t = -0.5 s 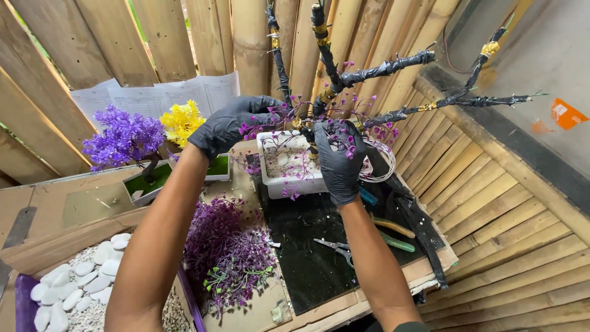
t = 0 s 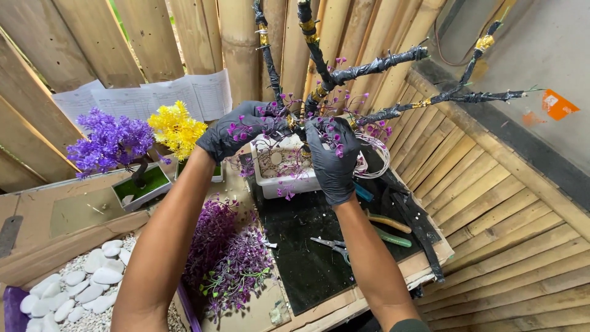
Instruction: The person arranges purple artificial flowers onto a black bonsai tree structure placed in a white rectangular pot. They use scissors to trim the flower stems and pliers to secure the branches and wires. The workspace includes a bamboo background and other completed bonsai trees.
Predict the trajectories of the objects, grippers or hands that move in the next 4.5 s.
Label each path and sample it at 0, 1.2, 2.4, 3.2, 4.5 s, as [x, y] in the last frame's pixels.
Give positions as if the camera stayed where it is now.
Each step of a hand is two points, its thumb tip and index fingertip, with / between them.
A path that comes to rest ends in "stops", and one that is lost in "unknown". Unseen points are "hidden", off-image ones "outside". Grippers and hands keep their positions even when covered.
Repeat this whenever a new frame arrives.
left hand: [289, 123]/[297, 117] [286, 120]/[297, 110] [279, 124]/[291, 112] [259, 121]/[268, 109] [312, 239]/[307, 235]
right hand: [303, 120]/[317, 122] [310, 121]/[322, 118] [310, 123]/[318, 120] [324, 166]/[345, 144] [354, 228]/[345, 225]

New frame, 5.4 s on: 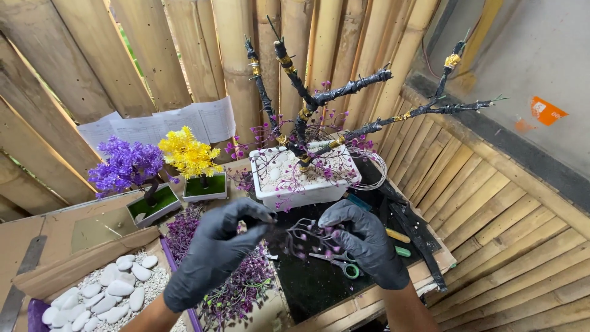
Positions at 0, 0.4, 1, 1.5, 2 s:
purple flower sprig: [306, 238] [289, 221] [285, 230] [288, 229] [207, 164]
left hand: [259, 218]/[262, 218] [283, 214]/[283, 210] [286, 235]/[289, 213] [296, 235]/[300, 223] [208, 156]/[208, 150]
right hand: [333, 229]/[327, 224] [293, 238]/[300, 209] [302, 227]/[301, 224] [294, 230]/[302, 234] [303, 216]/[308, 211]

